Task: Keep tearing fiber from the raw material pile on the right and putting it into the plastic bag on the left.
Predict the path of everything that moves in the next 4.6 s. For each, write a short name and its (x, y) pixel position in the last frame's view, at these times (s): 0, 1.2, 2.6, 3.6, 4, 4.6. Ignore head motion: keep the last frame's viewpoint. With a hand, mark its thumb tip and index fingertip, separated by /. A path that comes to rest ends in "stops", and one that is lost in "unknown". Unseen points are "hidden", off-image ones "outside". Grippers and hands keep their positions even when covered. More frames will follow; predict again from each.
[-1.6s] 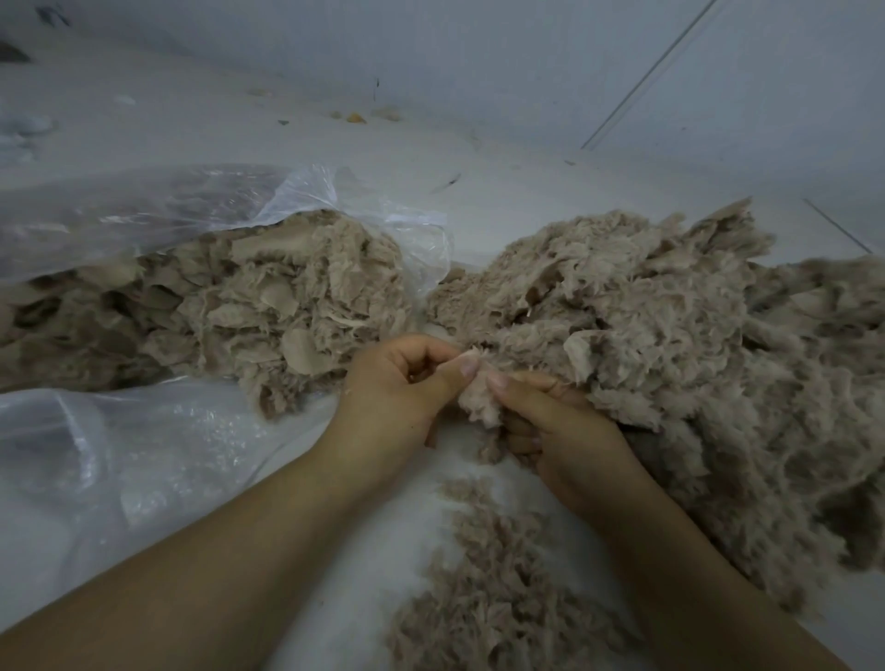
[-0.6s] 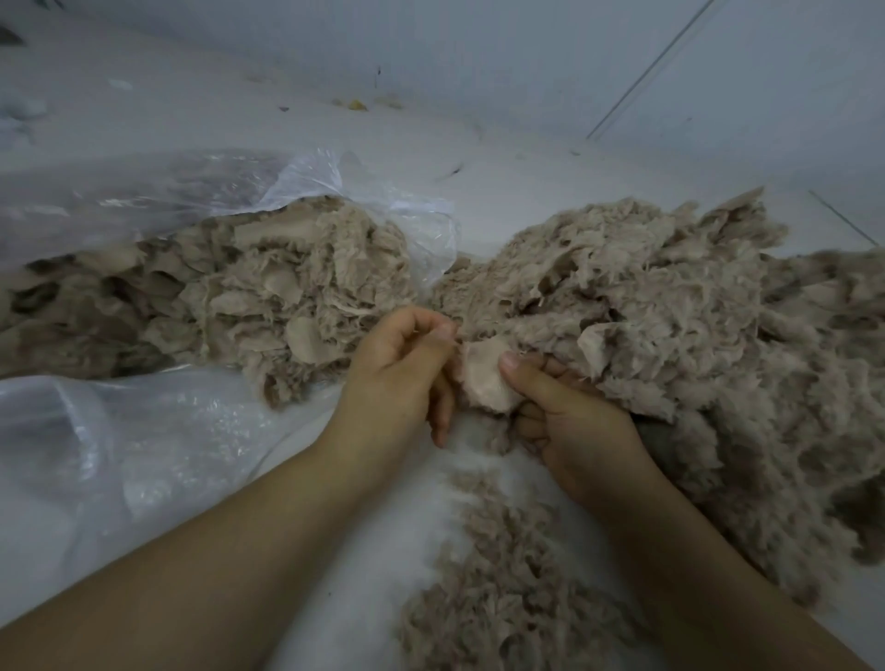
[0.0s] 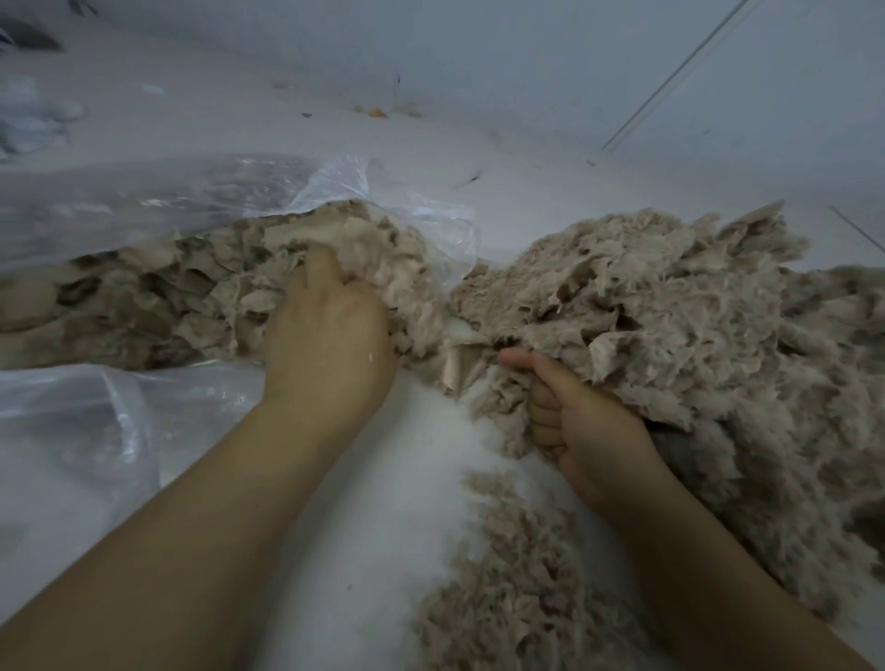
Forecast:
beige fiber piece: (460, 362) (532, 372) (521, 370) (501, 355) (437, 332) (345, 299)
left hand: (350, 323)/(350, 325) (505, 366)/(509, 381) (524, 396)/(506, 394) (477, 319)/(478, 319) (361, 308)/(360, 306) (511, 364)/(512, 383)
right hand: (534, 352)/(497, 355) (569, 345)/(553, 375) (518, 365)/(494, 369) (510, 380)/(516, 390) (570, 327)/(537, 393) (569, 325)/(522, 329)

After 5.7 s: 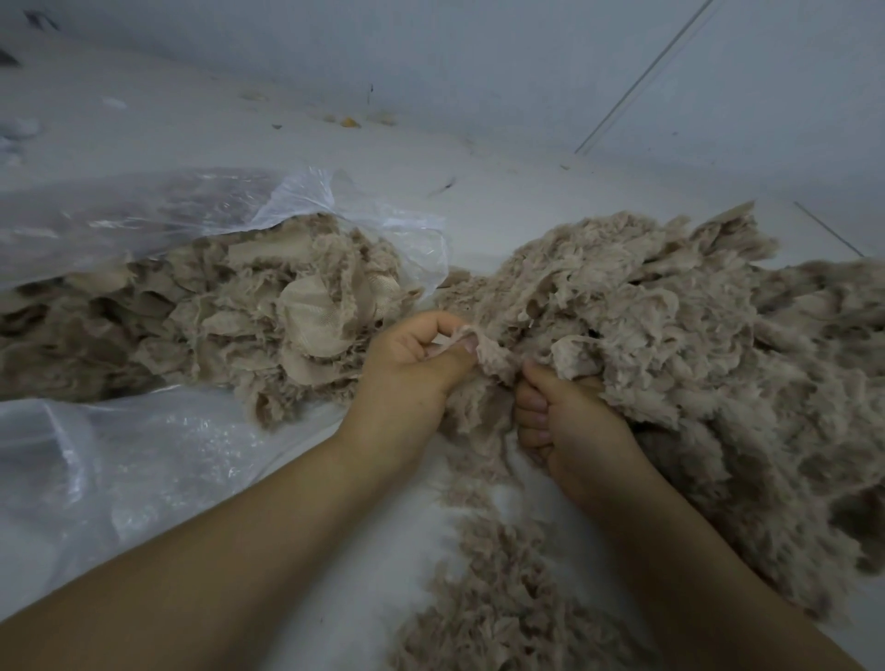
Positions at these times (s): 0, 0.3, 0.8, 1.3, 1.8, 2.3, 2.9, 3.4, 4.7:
beige fiber piece: (487, 357) (481, 359) (489, 360) (506, 384) (499, 369) (443, 332) (491, 375) (492, 379) hidden
left hand: (472, 335)/(480, 348) (457, 332)/(453, 366) (472, 331)/(467, 340) (468, 347)/(471, 361) (483, 337)/(468, 373) (413, 311)/(421, 353) (475, 350)/(475, 368) (493, 346)/(466, 393) (334, 296)/(333, 308)
right hand: (520, 351)/(541, 408) (514, 352)/(515, 381) (507, 354)/(515, 392) (506, 359)/(508, 383) (511, 343)/(502, 394) (519, 347)/(520, 402) (492, 374)/(515, 422) (502, 351)/(470, 397) (525, 349)/(488, 360)

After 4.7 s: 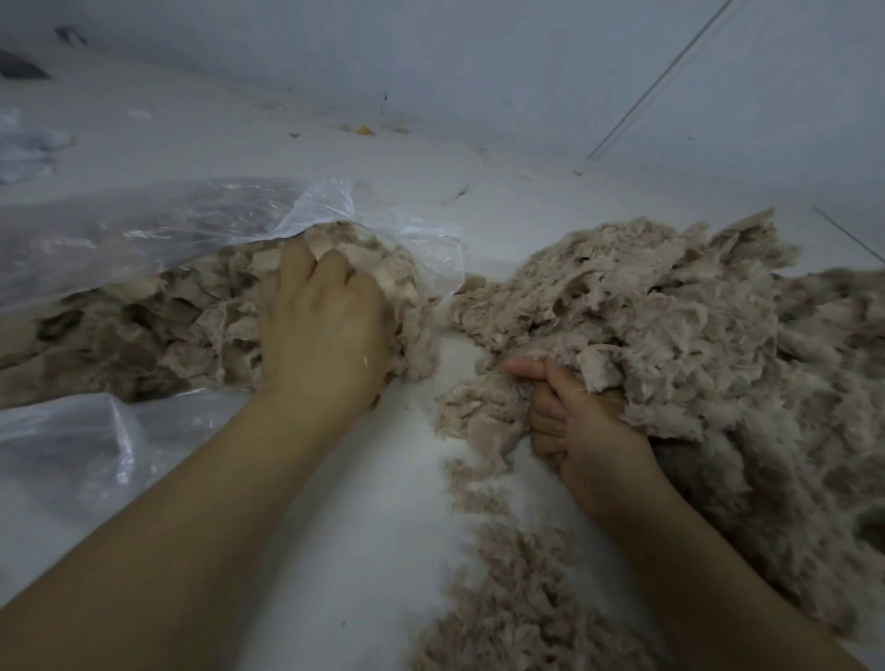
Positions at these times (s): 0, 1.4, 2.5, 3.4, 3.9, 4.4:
beige fiber piece: (487, 412) (518, 393) (470, 347) (501, 384) (507, 380) (522, 396)
left hand: (354, 303)/(353, 314) (496, 354)/(500, 375) (480, 340)/(483, 368) (518, 356)/(527, 375) (493, 332)/(499, 364) (516, 365)/(515, 389)
right hand: (542, 357)/(505, 367) (540, 339)/(544, 419) (510, 383)/(535, 380) (506, 376)/(500, 369) (522, 384)/(545, 393) (519, 367)/(512, 407)

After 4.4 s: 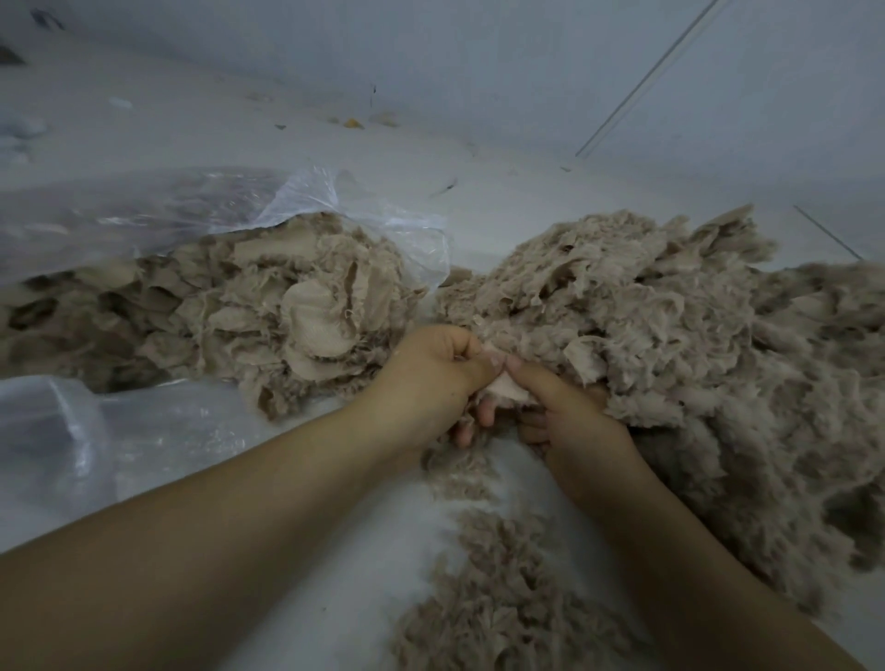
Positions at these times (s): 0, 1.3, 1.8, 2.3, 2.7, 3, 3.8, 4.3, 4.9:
beige fiber piece: (503, 385) (508, 407) (516, 387) (507, 385) (432, 298) (397, 304) (315, 320) stops
beige fiber piece: hidden hidden hidden hidden (475, 414) (475, 414) (490, 406) (485, 393) (487, 379)
left hand: (498, 356)/(497, 379) (490, 368)/(484, 379) (471, 347)/(466, 365) (508, 375)/(478, 357) (394, 289)/(430, 277) (349, 309)/(343, 314) (495, 362)/(489, 382) (480, 354)/(487, 378) (490, 367)/(500, 383)
right hand: (501, 357)/(493, 396) (499, 357)/(475, 368) (513, 350)/(482, 361) (512, 345)/(473, 360) (517, 351)/(500, 378) (513, 351)/(494, 380) (509, 354)/(519, 389) (495, 361)/(499, 386) (524, 333)/(526, 386)

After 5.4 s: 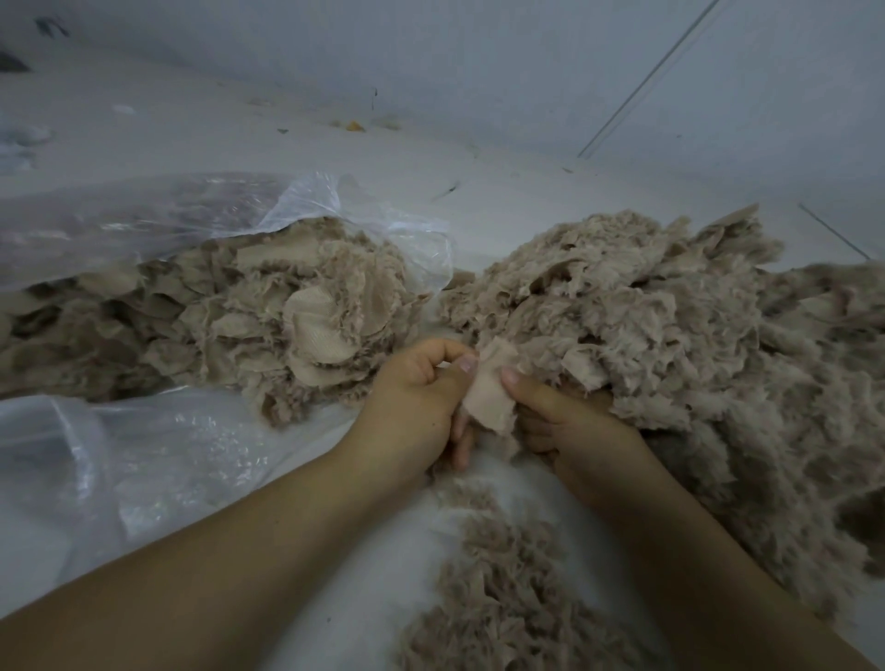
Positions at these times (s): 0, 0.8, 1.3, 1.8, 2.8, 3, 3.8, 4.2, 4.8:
beige fiber piece: (491, 387) (491, 376) (490, 394) (499, 396) (503, 401) (420, 265) (343, 297) (313, 310) (313, 310)
left hand: (469, 354)/(481, 376) (511, 426)/(509, 418) (491, 446)/(491, 430) (483, 484)/(483, 469) (496, 380)/(520, 360) (402, 265)/(403, 270) (364, 350)/(352, 350) (546, 317)/(530, 264) (468, 332)/(477, 332)
right hand: (496, 373)/(480, 406) (505, 358)/(480, 399) (514, 362)/(480, 403) (504, 367)/(520, 410) (503, 363)/(500, 400) (525, 352)/(504, 390) (555, 333)/(507, 337) (551, 344)/(518, 396) (573, 333)/(518, 332)

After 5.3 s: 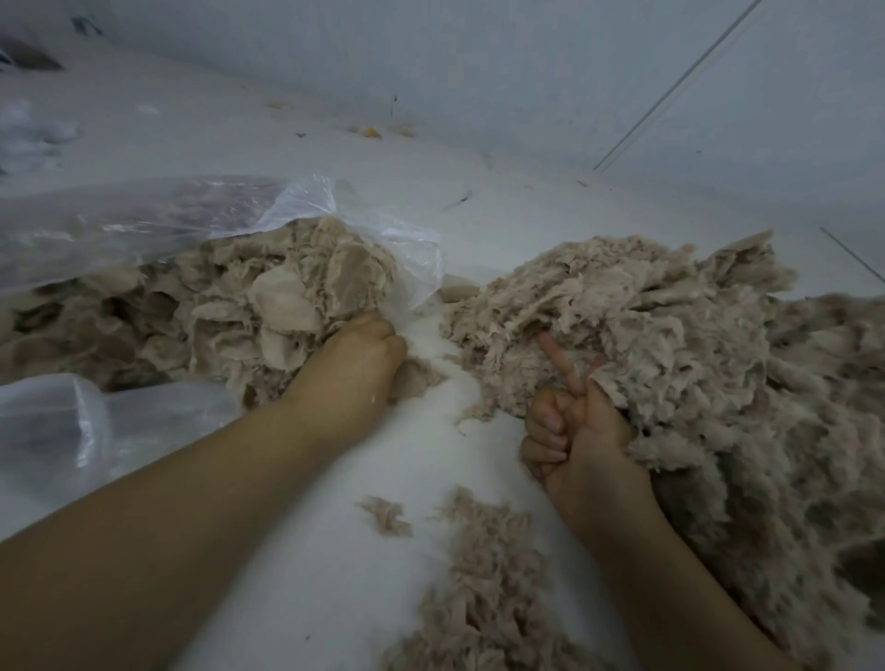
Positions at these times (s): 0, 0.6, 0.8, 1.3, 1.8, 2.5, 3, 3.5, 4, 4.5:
beige fiber piece: (283, 299) (255, 261) (272, 273) (272, 273) (272, 273) (279, 256) (282, 263) stops
beige fiber piece: hidden hidden hidden hidden hidden hidden hidden (495, 409) (452, 402) (437, 370)
clear plastic bag of fiber: (182, 311) (173, 275) (184, 285) (184, 285) (184, 285) (185, 271) (177, 277) stops
left hand: (374, 382)/(382, 381) (329, 352)/(351, 342) (388, 354)/(373, 342) (450, 349)/(464, 334) (366, 397)/(379, 397) (354, 333)/(389, 312) (441, 342)/(448, 347) (473, 417)/(491, 423) (440, 382)/(428, 363) (438, 368)/(426, 348)
right hand: (560, 369)/(537, 340) (570, 365)/(524, 353) (571, 370)/(531, 388) (567, 373)/(516, 367) (570, 365)/(526, 348) (557, 361)/(516, 349) (555, 375)/(510, 378) (503, 401)/(481, 366) (479, 394)/(482, 410) (488, 368)/(493, 380)

